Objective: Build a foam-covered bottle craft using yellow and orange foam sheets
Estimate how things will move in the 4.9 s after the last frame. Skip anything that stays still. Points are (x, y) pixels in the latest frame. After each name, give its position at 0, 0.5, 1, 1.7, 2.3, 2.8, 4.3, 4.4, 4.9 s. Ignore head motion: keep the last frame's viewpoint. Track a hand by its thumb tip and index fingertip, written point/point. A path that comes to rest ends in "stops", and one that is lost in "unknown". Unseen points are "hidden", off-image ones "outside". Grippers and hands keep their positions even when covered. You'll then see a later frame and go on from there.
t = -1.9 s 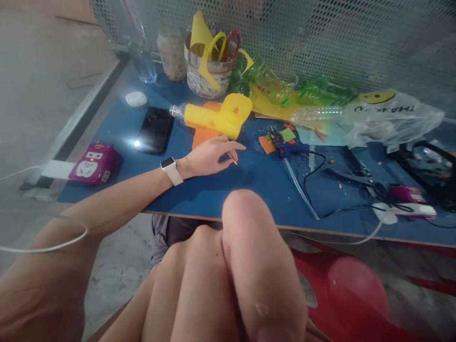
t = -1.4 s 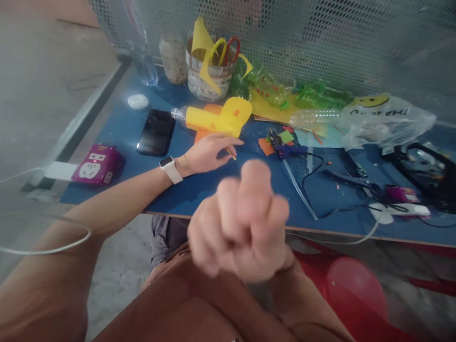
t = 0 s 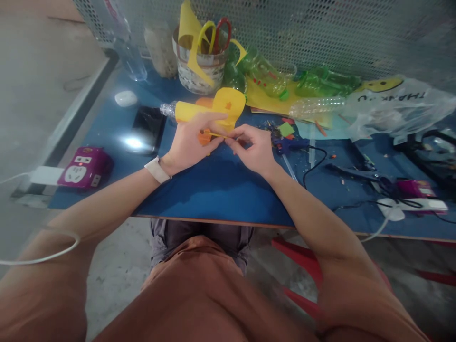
thin yellow foam strip: (219, 135) (220, 138) (222, 149) (224, 150) (224, 150) (224, 150) (224, 150) (224, 150) hidden
left hand: (219, 139)/(225, 119) (223, 139)/(228, 121) (220, 127)/(222, 112) (226, 142)/(236, 114) (225, 147)/(240, 117) (224, 146)/(237, 116) (227, 157)/(238, 139) (225, 158)/(238, 140) (220, 162)/(235, 152)
right hand: (224, 139)/(228, 141) (224, 140)/(227, 144) (231, 150)/(232, 151) (232, 129)/(237, 132) (234, 130)/(239, 135) (247, 119)/(248, 124) (227, 165)/(236, 155) (226, 167)/(236, 156) (221, 170)/(232, 158)

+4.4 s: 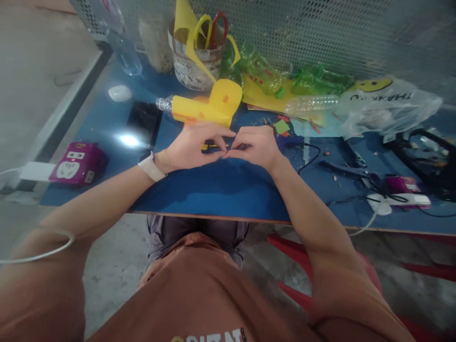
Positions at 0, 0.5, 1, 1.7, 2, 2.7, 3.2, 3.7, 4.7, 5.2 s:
left hand: (221, 154)/(234, 136) (217, 159)/(232, 148) (218, 156)/(228, 142) (222, 162)/(231, 145) (223, 161)/(228, 149) (222, 160)/(228, 149) (221, 158)/(227, 145) (225, 155)/(228, 143) (225, 162)/(235, 152) (225, 162)/(235, 153)
right hand: (223, 163)/(232, 153) (218, 166)/(228, 155) (217, 165)/(228, 156) (217, 154)/(229, 155) (218, 153)/(229, 155) (218, 152)/(231, 155) (218, 152)/(231, 155) (220, 151)/(231, 155) (220, 144)/(236, 150) (219, 144)/(236, 151)

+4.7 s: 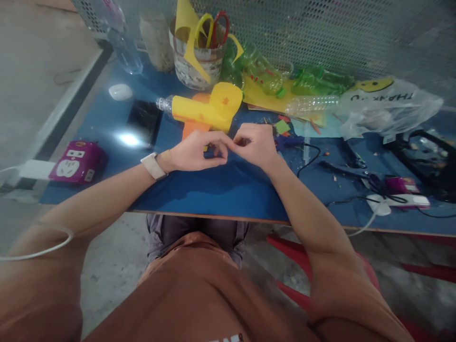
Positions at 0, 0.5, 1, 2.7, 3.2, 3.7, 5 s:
left hand: (225, 161)/(235, 152) (225, 162)/(235, 152) (227, 148)/(222, 156) unknown
right hand: (220, 144)/(236, 149) (219, 143)/(236, 151) (218, 144)/(236, 150) (218, 141)/(227, 149) (218, 142)/(227, 149) (217, 145)/(225, 150) (215, 145)/(222, 146)

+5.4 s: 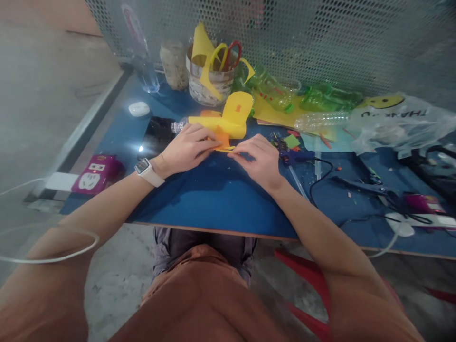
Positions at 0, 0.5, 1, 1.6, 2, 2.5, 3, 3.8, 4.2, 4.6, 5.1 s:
thin yellow foam strip: (224, 151) (221, 151) (225, 150) (222, 150) (220, 152) (217, 154) stops
left hand: (211, 148)/(221, 147) (216, 153)/(219, 151) (216, 149)/(217, 151) (213, 150)/(217, 150) (200, 150)/(204, 146) (204, 153)/(198, 153) (214, 156)/(208, 156) (215, 158)/(209, 157) (215, 157)/(211, 157) stops
right hand: (227, 154)/(233, 156) (224, 154)/(228, 154) (222, 152)/(224, 150) (219, 152)/(219, 151) (221, 155)/(219, 158) (217, 157)/(221, 159) (219, 159)/(221, 158) (220, 159)/(223, 158) stops

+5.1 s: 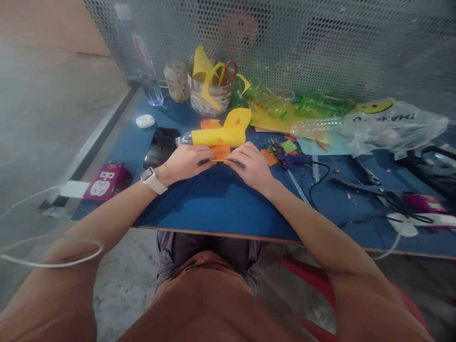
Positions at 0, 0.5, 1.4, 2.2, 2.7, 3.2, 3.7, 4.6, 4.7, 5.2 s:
thin yellow foam strip: (217, 160) (219, 160) (221, 158) (220, 182) stops
blue hot glue gun: (284, 158) (284, 158) (284, 158) (284, 158) (283, 156) (277, 151) (265, 141) (243, 163) stops
left hand: (214, 161)/(210, 163) (218, 161)/(211, 162) (215, 159)/(211, 160) (207, 143)/(208, 147) (207, 144)/(209, 148) (207, 145)/(211, 147) (206, 144)/(208, 145) (210, 146)/(212, 148) stops
right hand: (223, 162)/(223, 162) (222, 162)/(223, 162) (225, 160)/(226, 159) (277, 145)/(269, 140) (296, 163)/(283, 150) unknown

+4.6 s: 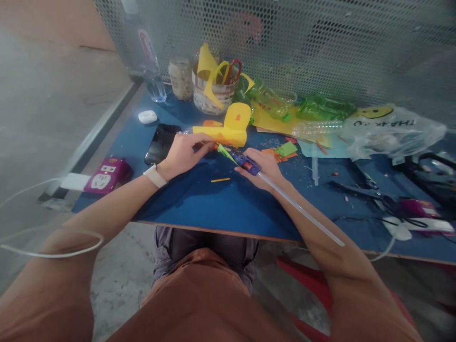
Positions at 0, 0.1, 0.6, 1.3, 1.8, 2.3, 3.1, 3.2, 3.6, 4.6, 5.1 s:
blue hot glue gun: (244, 161) (244, 161) (243, 162) (244, 163) (244, 162) (246, 162) (247, 163) (247, 162) (249, 161) (255, 159) (258, 158)
right hand: (231, 169)/(240, 164) (232, 168)/(241, 164) (231, 169)/(240, 165) (231, 169)/(241, 165) (231, 169)/(242, 165) (233, 169)/(245, 165) (233, 169)/(247, 166) (233, 169)/(247, 166) (234, 167)/(250, 165) (240, 165)/(251, 162) (242, 163)/(257, 162)

